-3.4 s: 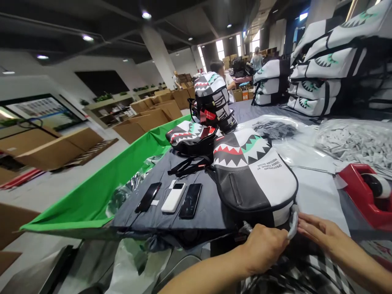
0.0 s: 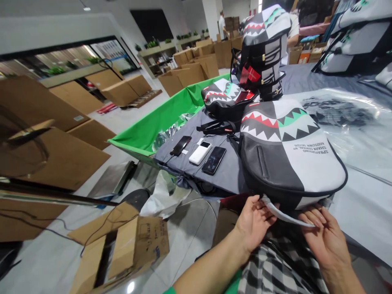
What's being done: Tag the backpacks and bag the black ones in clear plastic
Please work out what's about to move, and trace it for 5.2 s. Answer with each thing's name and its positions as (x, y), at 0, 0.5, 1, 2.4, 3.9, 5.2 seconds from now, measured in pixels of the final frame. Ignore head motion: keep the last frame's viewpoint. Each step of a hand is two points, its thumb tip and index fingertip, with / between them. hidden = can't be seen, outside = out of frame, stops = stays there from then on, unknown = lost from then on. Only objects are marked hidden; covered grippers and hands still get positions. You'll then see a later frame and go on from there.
black and white shark-teeth backpack: (288, 155) (287, 160) (282, 156) (278, 150) (282, 156) (290, 158)
white handle wrapping strip: (285, 217) (281, 217) (305, 214) (308, 202) (311, 205) (292, 210)
left hand: (257, 194)/(263, 201) (279, 215)/(277, 229) (329, 211)/(317, 226) (315, 212)/(304, 219) (317, 218)/(315, 222) (272, 159)/(252, 138)
right hand: (318, 204)/(324, 219) (318, 203)/(323, 217) (319, 198)/(324, 210) unknown

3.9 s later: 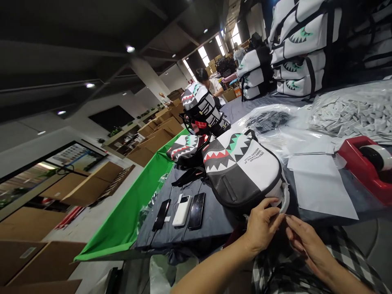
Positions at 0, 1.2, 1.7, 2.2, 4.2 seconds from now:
black and white shark-teeth backpack: (242, 173) (252, 170) (230, 177) (231, 182) (227, 172)
white handle wrapping strip: (285, 200) (282, 211) (245, 237) (247, 240) (240, 221)
translucent white wrapping sheet: (321, 185) (321, 185) (321, 185) (321, 185) (316, 234)
left hand: (283, 213)/(286, 217) (234, 181)/(214, 172) unknown
right hand: (284, 215)/(283, 222) (280, 191)/(283, 192) (208, 204)/(212, 199) (254, 198)/(261, 198) (324, 227)/(313, 208)

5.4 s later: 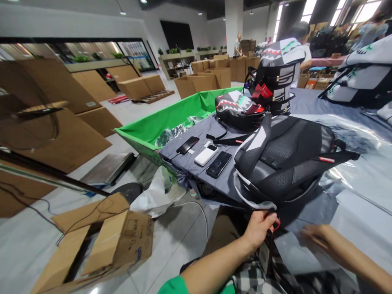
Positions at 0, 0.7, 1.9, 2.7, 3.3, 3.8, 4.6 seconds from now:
translucent white wrapping sheet: (303, 253) (293, 230) (266, 221) (277, 219) (269, 222) (273, 225) (306, 231)
black hang tags with red loop: (267, 249) (274, 218) hidden hidden hidden hidden (284, 238)
left hand: (280, 216)/(278, 227) (273, 226)/(264, 218) (272, 212)/(267, 215) (276, 210)/(269, 210) (279, 210)/(280, 214) (279, 214)/(279, 211) (285, 217)/(278, 212)
right hand: (297, 228)/(306, 241) (282, 213)/(283, 215) (276, 217)/(274, 215) (279, 216)/(283, 211) (275, 218)/(275, 219) (279, 213)/(281, 218) outside

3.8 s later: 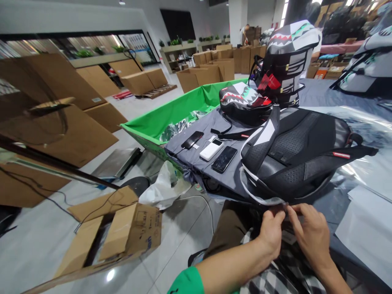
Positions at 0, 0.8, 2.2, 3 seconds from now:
translucent white wrapping sheet: (287, 222) (300, 235) stops
left hand: (288, 210)/(288, 206) (295, 212)/(286, 207) (301, 214)/(295, 208) (293, 208)/(289, 207)
right hand: (289, 208)/(290, 213) outside (294, 208)/(299, 215) (293, 209)/(291, 210)

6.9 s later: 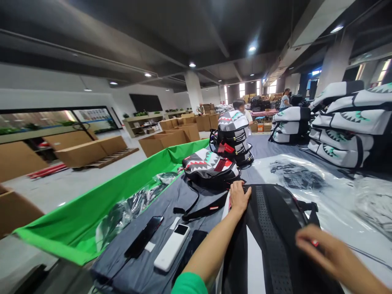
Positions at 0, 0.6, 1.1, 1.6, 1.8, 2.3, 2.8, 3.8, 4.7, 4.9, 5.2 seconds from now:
black and white shark-teeth backpack: (269, 245) (276, 235) (277, 239) (268, 235) (263, 232) (272, 258) (273, 253) (272, 242) (269, 236) (278, 247) (277, 260)
left hand: (248, 189)/(245, 185) (301, 207)/(305, 207) (287, 221)/(286, 222) (274, 243)/(267, 243) (251, 194)/(241, 182) (247, 217)/(247, 209) (270, 210)/(255, 197) (277, 220)/(269, 202) (269, 210)/(268, 197) (266, 204)/(265, 195) (261, 205)/(266, 205)
right hand: (299, 233)/(298, 227) (303, 200)/(305, 198) (314, 198)/(314, 194) (269, 193)/(270, 184) (268, 194)/(268, 186) (279, 212)/(271, 209) (264, 201)/(264, 201) (275, 198)/(268, 194) (231, 196)/(233, 191) (249, 214)/(246, 212) (263, 226)/(262, 227)

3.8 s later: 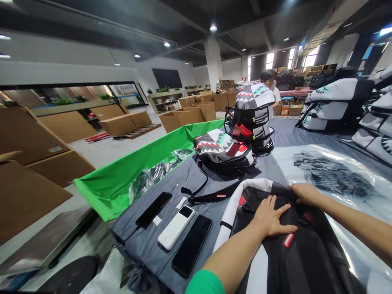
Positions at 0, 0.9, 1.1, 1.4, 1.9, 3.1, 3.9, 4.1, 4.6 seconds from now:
black and white shark-teeth backpack: (287, 249) (284, 243) (296, 262) (293, 278) (286, 267) outside (284, 262) stops
left hand: (299, 229)/(290, 203) (289, 212)/(289, 196) (285, 205)/(286, 193) (280, 207)/(287, 207) outside outside (296, 264)/(289, 227) stops
right hand: (297, 198)/(289, 191) (243, 186)/(246, 181) (263, 214)/(259, 210) (279, 231)/(276, 230) (285, 227)/(276, 223) (284, 235)/(277, 216) (360, 212)/(363, 225) (351, 220)/(358, 227) (334, 218)/(335, 219)

